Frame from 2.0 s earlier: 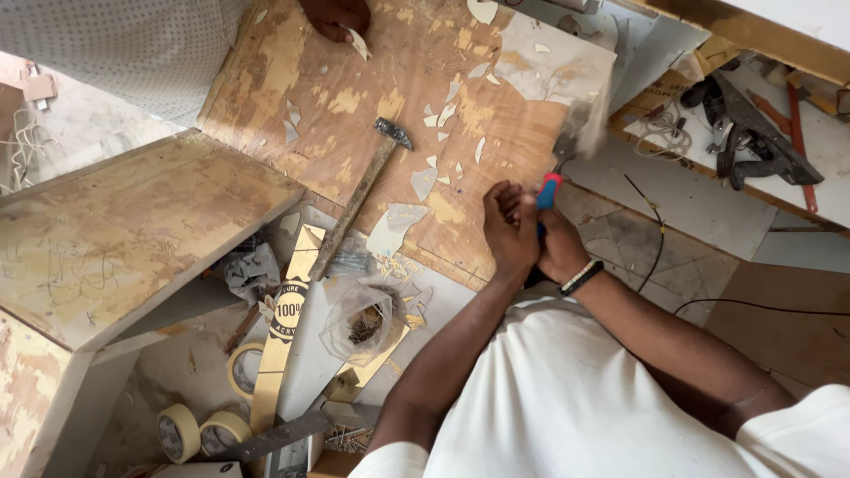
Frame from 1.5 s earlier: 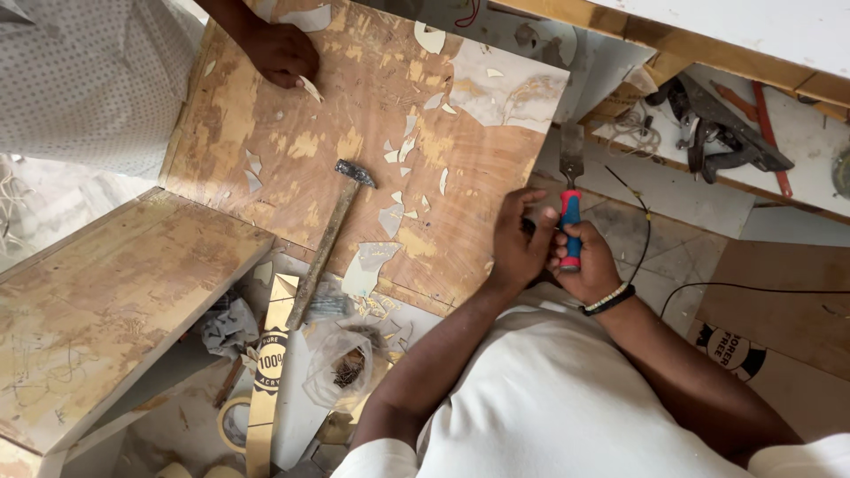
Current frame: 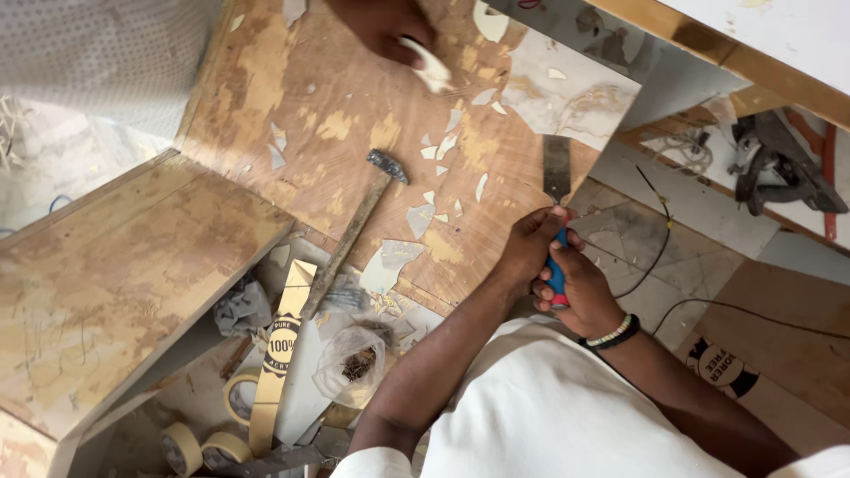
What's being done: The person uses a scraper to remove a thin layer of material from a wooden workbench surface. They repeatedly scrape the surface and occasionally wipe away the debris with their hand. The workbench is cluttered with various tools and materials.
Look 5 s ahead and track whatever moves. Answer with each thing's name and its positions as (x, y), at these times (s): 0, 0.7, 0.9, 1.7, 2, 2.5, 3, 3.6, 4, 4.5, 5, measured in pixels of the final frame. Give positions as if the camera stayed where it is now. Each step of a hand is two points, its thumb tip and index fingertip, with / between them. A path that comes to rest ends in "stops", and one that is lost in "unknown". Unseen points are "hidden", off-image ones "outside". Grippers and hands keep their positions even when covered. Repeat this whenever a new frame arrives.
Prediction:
wide chisel scraper with blue and red handle: (558, 216) (555, 214) (526, 214) (495, 143) (526, 137) (531, 133) (540, 117) (534, 116) (560, 60) (553, 53) (540, 48)
left hand: (557, 211)/(573, 217) (553, 212)/(565, 218) (527, 210)/(540, 214) (497, 141)/(509, 143) (497, 148)/(470, 121) (493, 178)/(455, 141) (485, 171)/(463, 142) (486, 164)/(467, 137) (510, 124)/(489, 98) (539, 99)/(486, 69) (503, 92)/(468, 45)
right hand: (555, 245)/(555, 250) (558, 243)/(551, 248) (537, 245)/(529, 251) (510, 174)/(505, 178) (521, 187)/(516, 176) (522, 187)/(521, 171) (536, 169)/(531, 157) (565, 147)/(556, 135) (565, 110)/(561, 97) (561, 104)/(556, 93) (553, 99)/(547, 90)

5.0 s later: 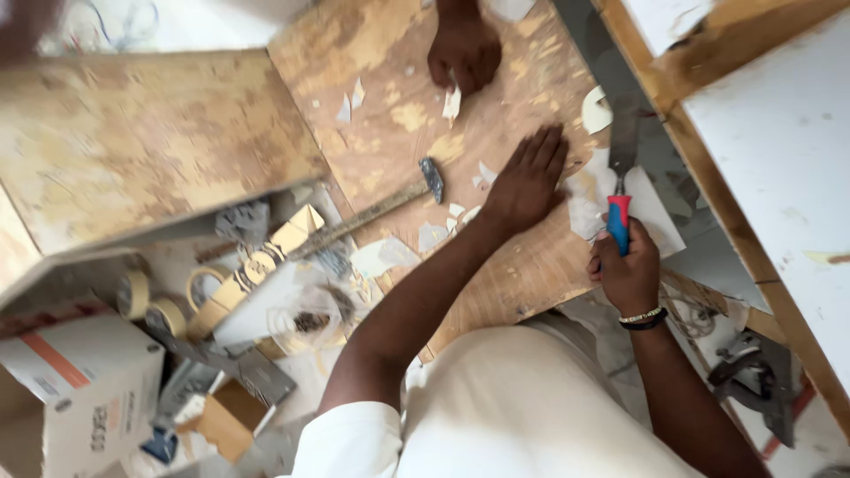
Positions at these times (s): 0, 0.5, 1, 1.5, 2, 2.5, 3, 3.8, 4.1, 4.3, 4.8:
wide chisel scraper with blue and red handle: (620, 183) (616, 185) (624, 202) (634, 188) (599, 184) (619, 212) (525, 290) (529, 291) stops
left hand: (565, 195)/(563, 138) (500, 290)/(480, 237) outside outside outside (523, 334)/(529, 318) (495, 363)/(499, 353) (499, 348)/(500, 340) (501, 335)/(499, 330) (501, 330)/(500, 324) (508, 324)/(512, 327)
right hand: (602, 232)/(602, 220) (594, 231)/(593, 228) (600, 231)/(598, 227) (619, 212)/(614, 211) (588, 222)/(585, 214) (591, 256)/(593, 243) (536, 287)/(513, 283) (540, 265)/(518, 280) (542, 259)/(519, 275) stops

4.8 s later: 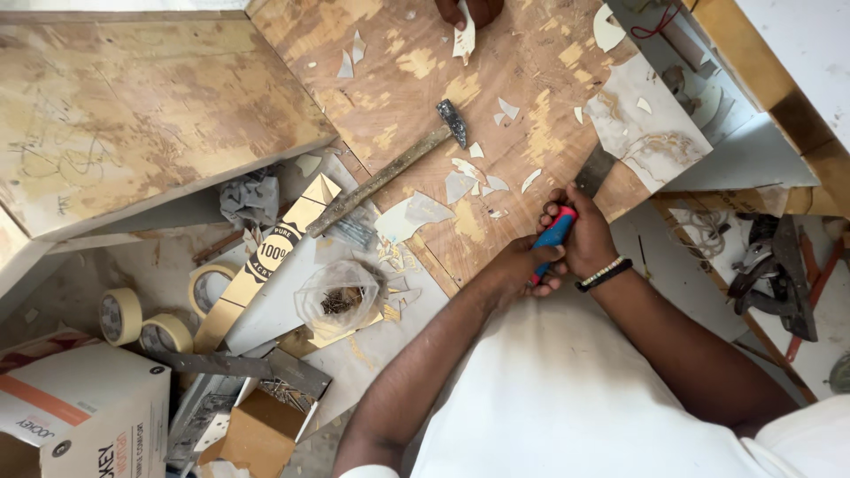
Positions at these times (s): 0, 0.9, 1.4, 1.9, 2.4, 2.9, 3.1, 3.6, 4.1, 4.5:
left hand: (557, 247)/(558, 252) (554, 235)/(552, 260) (570, 244)/(562, 258) (576, 268)/(556, 269) (583, 267)/(562, 271) (574, 265)/(551, 265) (578, 261)/(552, 263) (516, 248)/(508, 248) (486, 237)/(455, 189) (500, 251)/(466, 199)
right hand: (573, 182)/(556, 198) (544, 205)/(550, 234) (559, 199)/(532, 216) (544, 209)/(564, 234) (548, 200)/(568, 220) (540, 207)/(559, 220) (540, 204)/(559, 219) (546, 205)/(564, 224) (548, 213)/(567, 232) (547, 216)/(566, 234)

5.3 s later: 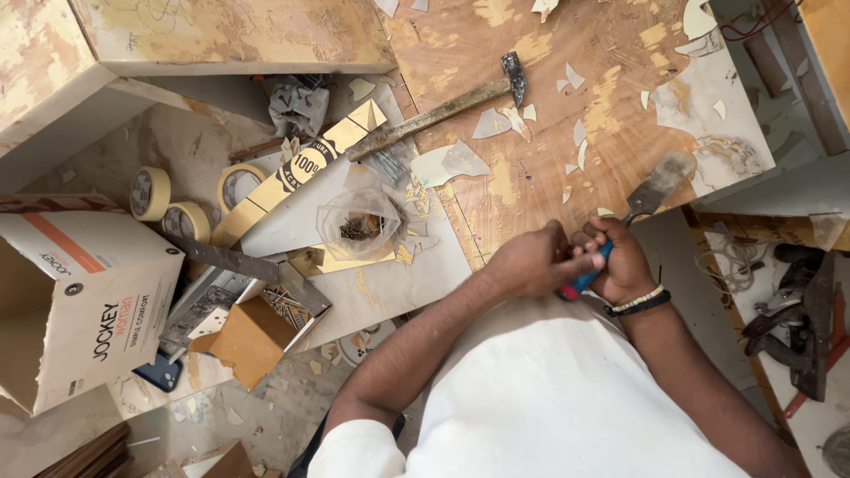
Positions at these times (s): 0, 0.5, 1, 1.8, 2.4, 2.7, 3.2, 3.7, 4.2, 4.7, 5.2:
wide chisel scraper with blue and red handle: (626, 223) (632, 225) (638, 237) (630, 227) (621, 237) (630, 234) (655, 220) (664, 214) (651, 212) (656, 205) (662, 205)
left hand: (594, 262)/(558, 244) (606, 273)/(598, 286) (602, 264)/(595, 278) (602, 254)/(592, 271) (594, 267)/(585, 284) (603, 261)/(587, 278) (634, 247)/(623, 264) (639, 230)/(633, 254) (625, 235)/(619, 258) (635, 239)/(627, 260) (635, 226)/(642, 255)
right hand: (597, 218)/(607, 240) (617, 219)/(621, 244) (619, 219)/(619, 245) (602, 222)/(606, 241) (598, 224)/(600, 250) (605, 220)/(606, 245) (632, 207)/(631, 227) (646, 187)/(644, 220) (628, 189)/(632, 221) (624, 194)/(635, 222) (627, 192)/(632, 215)

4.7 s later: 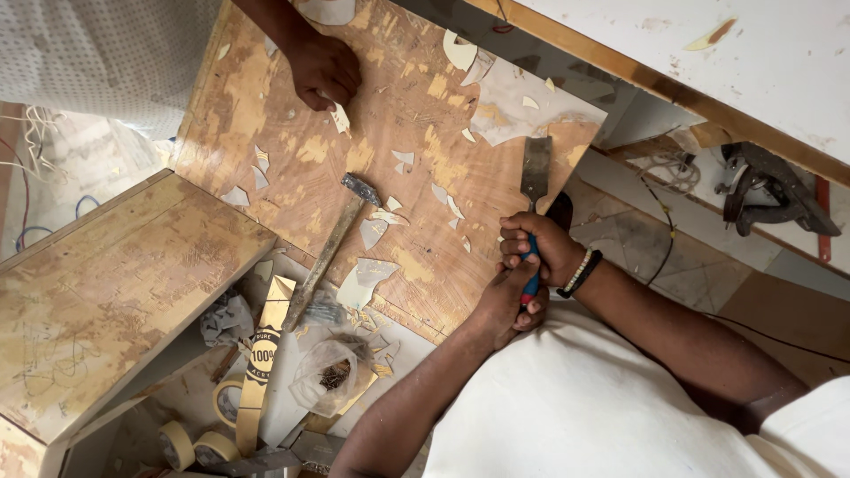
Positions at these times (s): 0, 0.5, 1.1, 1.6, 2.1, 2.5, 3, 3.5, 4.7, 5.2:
wide chisel scraper with blue and red handle: (533, 215) (535, 214) (525, 238) (514, 222) (506, 218) (501, 235) (507, 228) (501, 218) (491, 204) (490, 213)
left hand: (534, 257)/(542, 276) (524, 250)/(545, 270) (531, 272)/(548, 291) (522, 259)/(537, 279) (510, 255)/(527, 273) (506, 263)/(524, 282) (506, 251)/(523, 274) (512, 250)/(521, 273) (491, 236)/(505, 263) (495, 238)/(509, 265)
right hand: (505, 220)/(528, 236) (506, 216)/(523, 231) (509, 236)/(499, 238) (497, 224)/(491, 231) (487, 222)/(485, 226) (483, 226)/(483, 232) (503, 226)/(487, 225) (493, 226)/(480, 226) (480, 212)/(480, 221) (478, 215)/(481, 225)

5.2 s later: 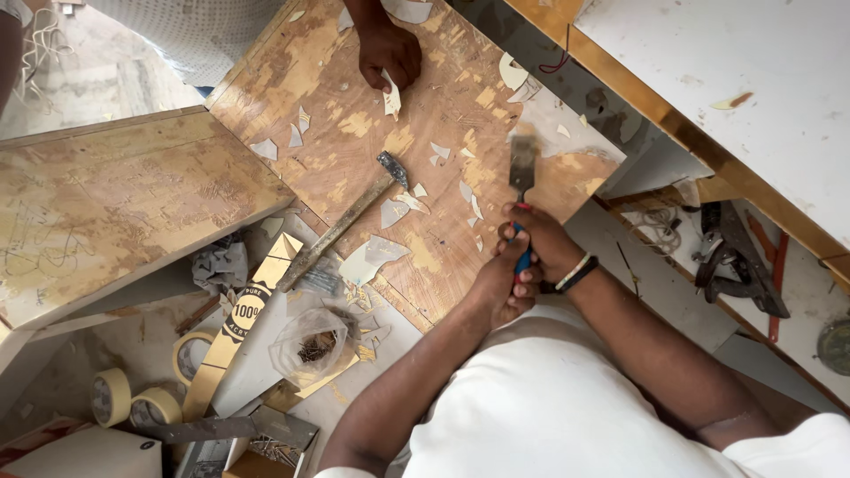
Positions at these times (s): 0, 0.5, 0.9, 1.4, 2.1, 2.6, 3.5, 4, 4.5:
wide chisel scraper with blue and red handle: (521, 206) (518, 199) (527, 197) (538, 226) (554, 207) (555, 201) (539, 198) (539, 202) (545, 186)
left hand: (521, 230)/(528, 258) (521, 227)/(525, 256) (517, 221)/(537, 252) (537, 243)/(544, 276) (557, 231)/(563, 266) (546, 219)/(560, 254) (540, 220)/(545, 252) (533, 217)/(548, 249) (538, 204)/(556, 237)
right hand: (509, 207)/(508, 217) (507, 200)/(504, 214) (509, 202)/(509, 212) (527, 224)/(527, 235) (545, 209)/(533, 214) (541, 200)/(537, 209) (531, 194)/(522, 207) (523, 202)/(522, 215) (529, 186)/(527, 195)

